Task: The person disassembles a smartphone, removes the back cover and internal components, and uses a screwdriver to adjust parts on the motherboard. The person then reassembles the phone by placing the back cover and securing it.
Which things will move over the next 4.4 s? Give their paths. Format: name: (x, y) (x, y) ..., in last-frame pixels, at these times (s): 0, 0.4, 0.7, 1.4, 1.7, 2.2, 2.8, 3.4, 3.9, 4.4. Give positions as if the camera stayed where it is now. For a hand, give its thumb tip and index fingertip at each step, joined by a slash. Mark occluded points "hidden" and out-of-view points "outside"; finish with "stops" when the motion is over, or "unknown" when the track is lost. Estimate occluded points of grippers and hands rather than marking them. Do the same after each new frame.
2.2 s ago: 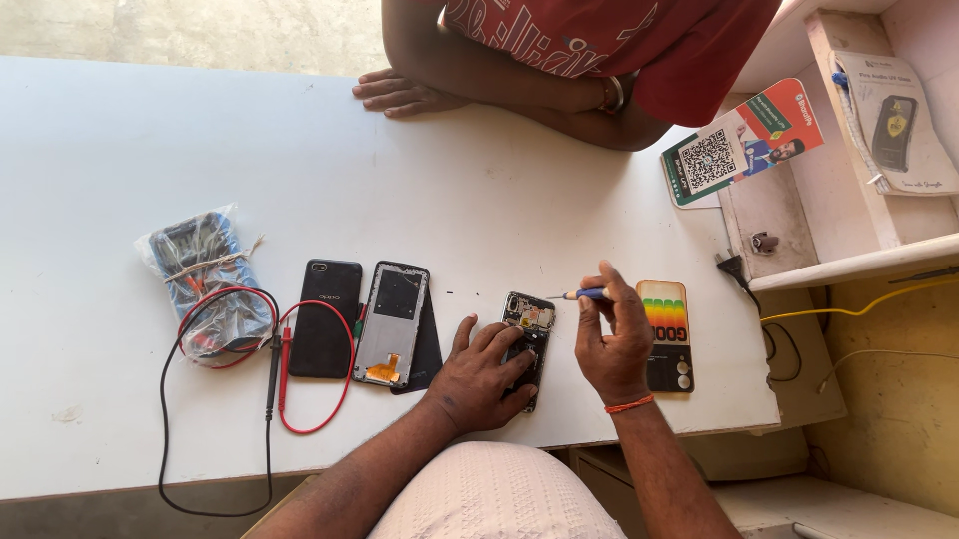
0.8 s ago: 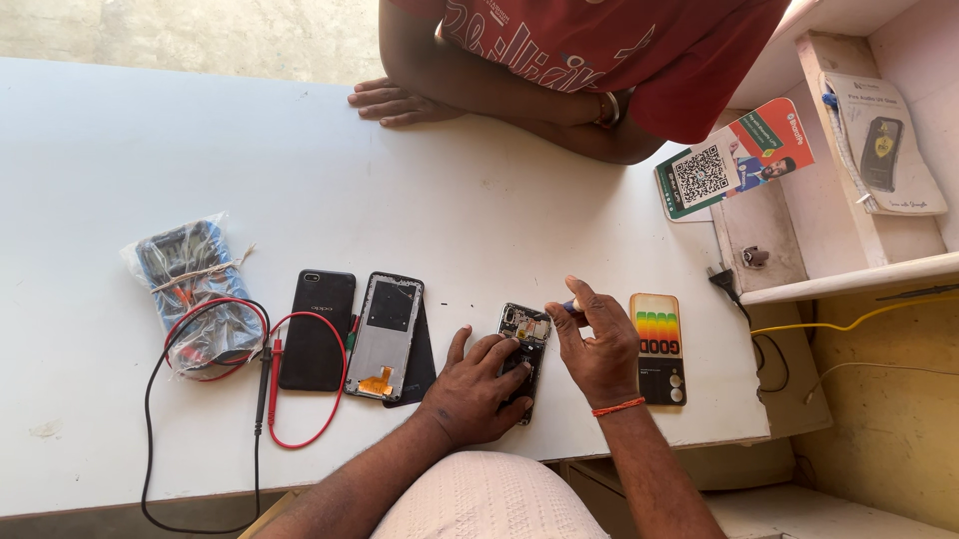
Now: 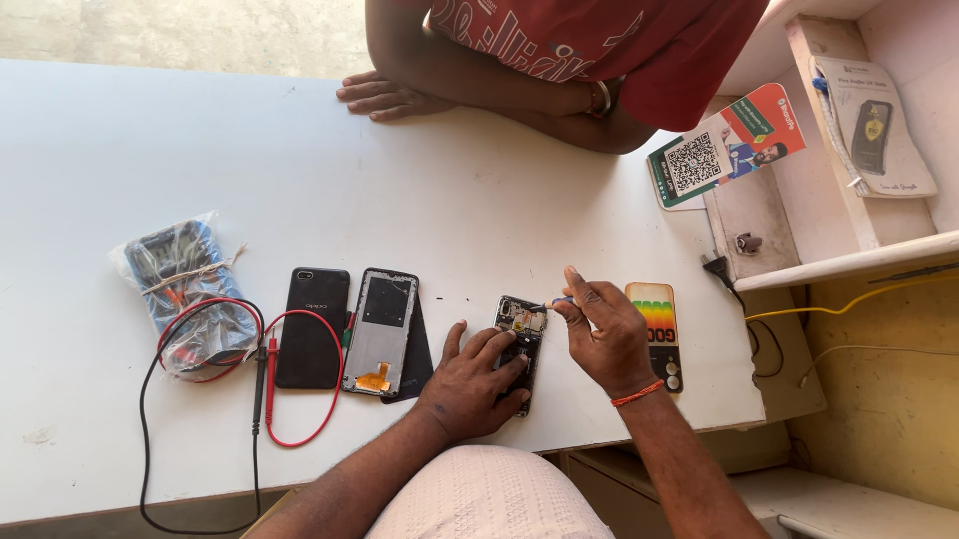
right hand: (555, 304)/(566, 267) (551, 306)/(552, 274) (546, 297)/(577, 302) (537, 309)/(545, 283) (544, 305)/(540, 280) (550, 300)/(561, 277) (556, 293)/(565, 275) (551, 298)/(556, 270) (553, 303)/(547, 276) (552, 301)/(552, 283)

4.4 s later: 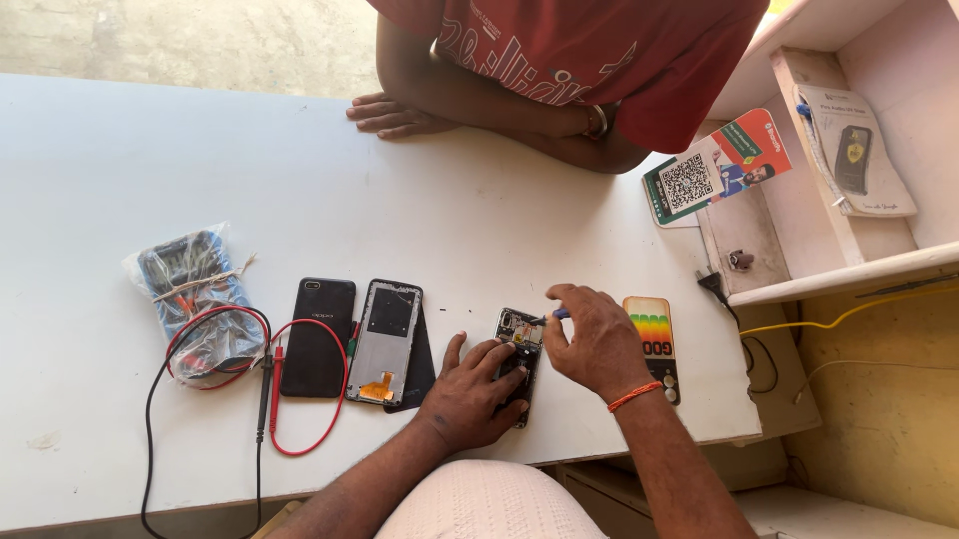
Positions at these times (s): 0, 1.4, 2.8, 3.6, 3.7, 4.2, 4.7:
right hand: (551, 314)/(552, 297) (549, 322)/(553, 292) (566, 317)/(560, 283) (562, 320)/(568, 321) (560, 319)/(566, 321) (552, 320)/(553, 314) (537, 312)/(552, 317)

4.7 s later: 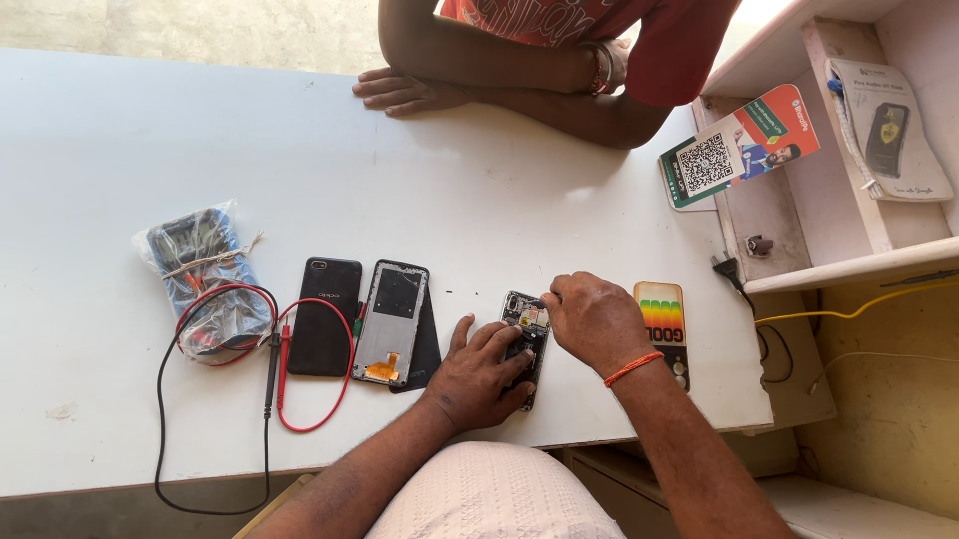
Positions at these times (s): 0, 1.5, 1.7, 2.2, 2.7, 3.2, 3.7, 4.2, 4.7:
small blue-handled screwdriver: (548, 299) (533, 301) (535, 301) (540, 300) (538, 301) (535, 301) (537, 297) (526, 295) (535, 299)
right hand: (546, 295)/(561, 299) (542, 301)/(538, 303) (533, 300)/(545, 293) (541, 299)/(563, 302) (533, 302)/(555, 299) (543, 301)/(550, 308) (537, 291)/(566, 298) (530, 294)/(545, 288) (535, 289)/(525, 264)

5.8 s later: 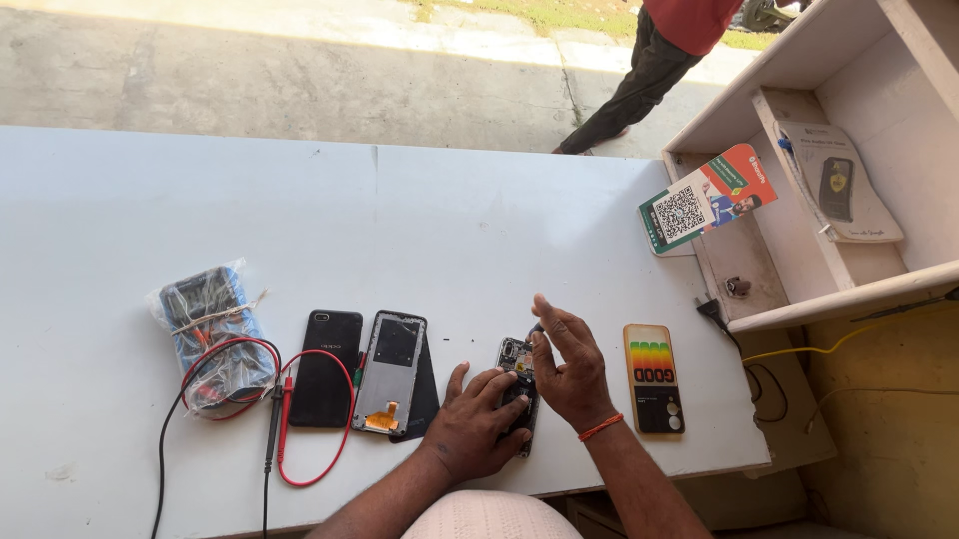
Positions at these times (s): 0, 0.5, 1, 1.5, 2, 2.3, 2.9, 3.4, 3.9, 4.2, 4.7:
small blue-handled screwdriver: (536, 329) (539, 327) (542, 335) (549, 335) (546, 336) (546, 332) (544, 332) (541, 343) (534, 349) stops
right hand: (532, 338)/(535, 300) (533, 334)/(534, 296) (535, 342)/(540, 304) (545, 340)/(563, 296) (537, 342)/(550, 300) (542, 337)/(554, 296) (539, 338)/(546, 301) (547, 346)/(554, 314) (539, 353)/(541, 323) stops

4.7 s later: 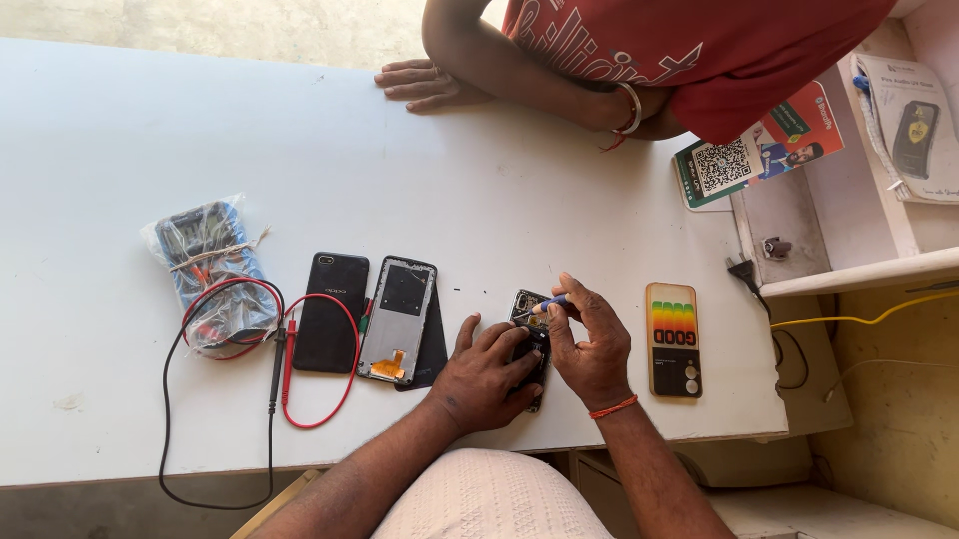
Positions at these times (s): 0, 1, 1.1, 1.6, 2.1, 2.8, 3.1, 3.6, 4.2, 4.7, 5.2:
small blue-handled screwdriver: (547, 304) (523, 308) (523, 308) (526, 304) (527, 296) (530, 299) (533, 300) stops
right hand: (553, 309)/(562, 276) (523, 314)/(518, 285) (523, 315)/(519, 285) (520, 310)/(519, 284) (521, 299)/(521, 275) (523, 305)/(525, 267) (525, 306)/(528, 268) (537, 307)/(541, 264) (533, 306)/(543, 258) (525, 311)/(538, 269) (528, 312)/(538, 269)

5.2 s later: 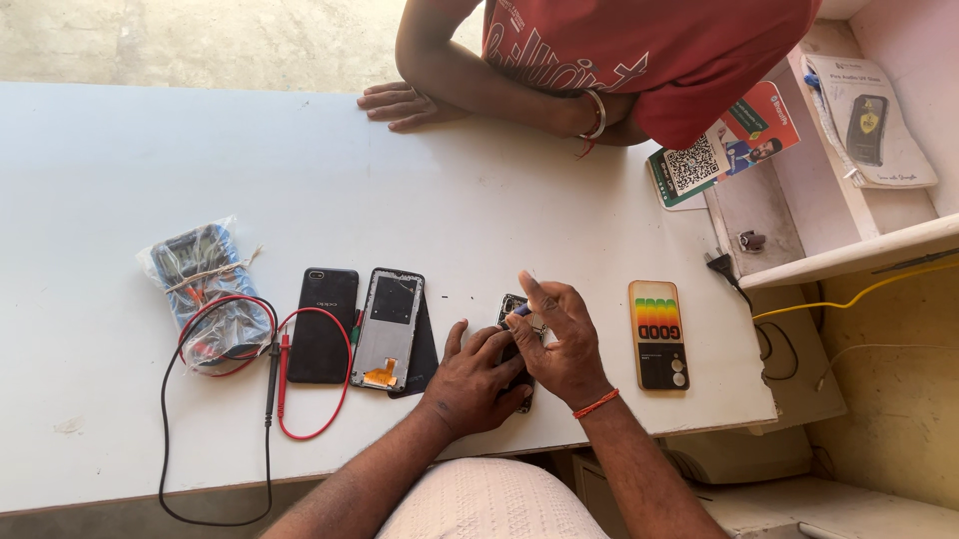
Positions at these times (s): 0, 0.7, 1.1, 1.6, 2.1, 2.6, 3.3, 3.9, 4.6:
small blue-handled screwdriver: (521, 311) (526, 305) (521, 307) (523, 303) (527, 306) (522, 306) (534, 286) (534, 287) (521, 286)
right hand: (515, 318)/(521, 275) (524, 312)/(531, 268) (518, 317)/(528, 275) (520, 310)/(518, 278) (517, 310)/(522, 270) (519, 314)/(523, 277) (537, 290)/(536, 259) (537, 291)/(537, 261) (524, 290)/(515, 255)

